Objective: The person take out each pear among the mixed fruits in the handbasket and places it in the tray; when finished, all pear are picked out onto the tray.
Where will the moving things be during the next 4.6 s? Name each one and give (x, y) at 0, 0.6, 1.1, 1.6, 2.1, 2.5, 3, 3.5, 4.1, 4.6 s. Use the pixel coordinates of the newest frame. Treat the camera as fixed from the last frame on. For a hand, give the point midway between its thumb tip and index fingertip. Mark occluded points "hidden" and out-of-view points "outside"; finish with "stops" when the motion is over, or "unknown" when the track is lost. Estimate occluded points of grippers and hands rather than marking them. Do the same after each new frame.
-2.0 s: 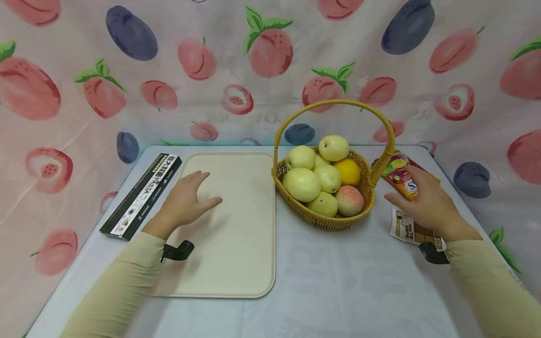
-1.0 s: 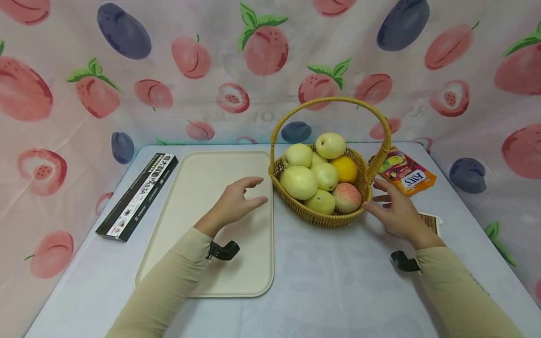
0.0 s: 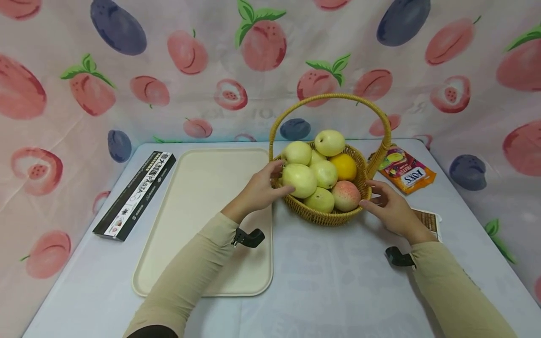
pale yellow-green pear: (299, 180) (300, 180) (303, 180) (304, 180) (284, 175) (258, 167) (226, 162) (210, 155) (199, 152) (191, 153)
left hand: (292, 174) (302, 172) (309, 176) (310, 175) (291, 171) (265, 165) (234, 157) (214, 148) (203, 146) (194, 147)

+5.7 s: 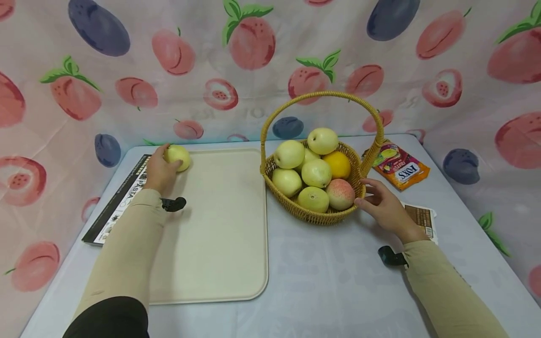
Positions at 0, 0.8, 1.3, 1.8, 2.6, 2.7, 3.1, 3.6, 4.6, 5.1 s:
left hand: (177, 151) (175, 149) (174, 146) (189, 156) (231, 174) (236, 176) (260, 185) (288, 184) (307, 144) (304, 145)

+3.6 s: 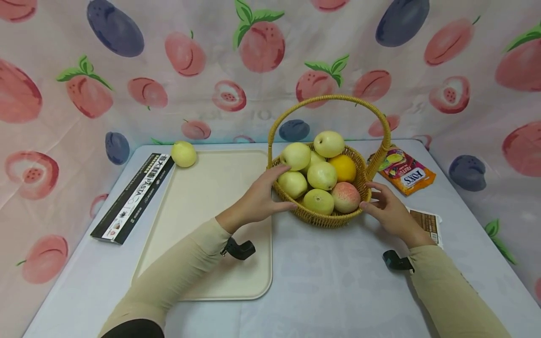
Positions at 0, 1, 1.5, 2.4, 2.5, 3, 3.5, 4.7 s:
pale yellow-green pear: (296, 156) (296, 156) (296, 156) (296, 156) (296, 156) (300, 156) (303, 157) (310, 165)
left hand: (294, 185) (314, 146) (311, 147) (307, 150) (307, 150) (305, 151) (308, 151) (318, 161)

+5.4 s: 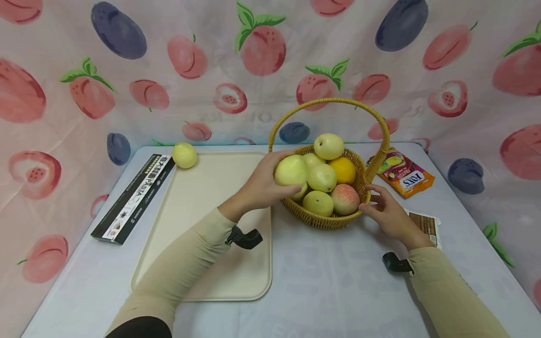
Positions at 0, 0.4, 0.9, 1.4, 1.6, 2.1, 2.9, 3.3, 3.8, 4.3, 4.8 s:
pale yellow-green pear: (291, 173) (271, 175) (247, 175) (231, 165) (227, 161) (225, 158) (225, 158) (226, 158) (229, 154) stops
left hand: (299, 170) (278, 173) (251, 173) (233, 162) (229, 159) (226, 156) (226, 154) (225, 153) (228, 149) stops

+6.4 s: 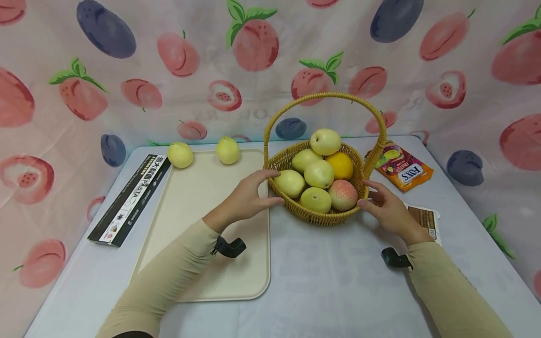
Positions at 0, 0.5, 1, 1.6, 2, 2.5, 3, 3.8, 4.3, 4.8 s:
left hand: (283, 187) (294, 191) (309, 188) (320, 191) (322, 195) (323, 196) (322, 192) (326, 196) stops

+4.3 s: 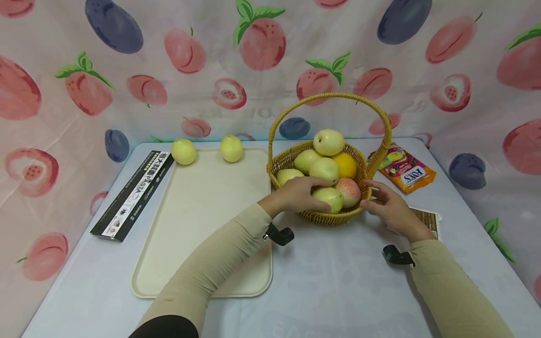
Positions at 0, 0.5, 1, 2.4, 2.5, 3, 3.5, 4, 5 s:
yellow-green pear: (327, 201) (327, 201) (328, 200) (325, 194) (325, 194) (316, 190) (294, 188) (264, 188) (202, 178)
left hand: (333, 196) (332, 196) (332, 195) (329, 189) (328, 190) (316, 185) (295, 184) (265, 184) (203, 175)

